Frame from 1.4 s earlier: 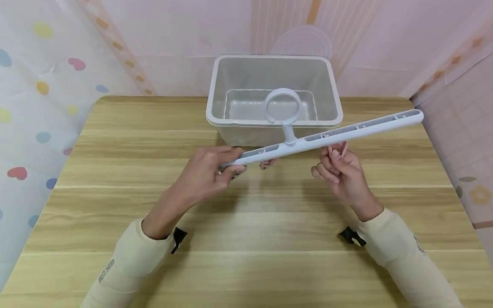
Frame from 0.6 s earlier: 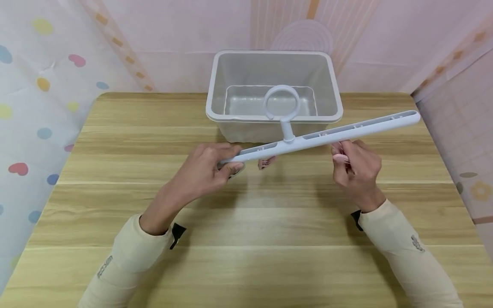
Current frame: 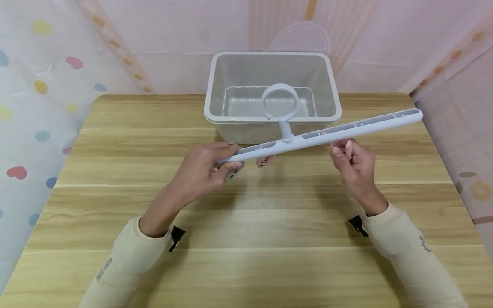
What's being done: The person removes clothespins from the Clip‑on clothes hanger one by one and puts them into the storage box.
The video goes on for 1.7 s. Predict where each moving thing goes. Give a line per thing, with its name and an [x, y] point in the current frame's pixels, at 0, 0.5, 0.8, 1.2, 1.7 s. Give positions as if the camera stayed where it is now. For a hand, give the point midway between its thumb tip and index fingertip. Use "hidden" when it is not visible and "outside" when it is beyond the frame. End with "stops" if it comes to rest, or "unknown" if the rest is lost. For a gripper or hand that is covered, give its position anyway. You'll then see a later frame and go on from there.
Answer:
left hand: [232, 161] [230, 166] [229, 169] stops

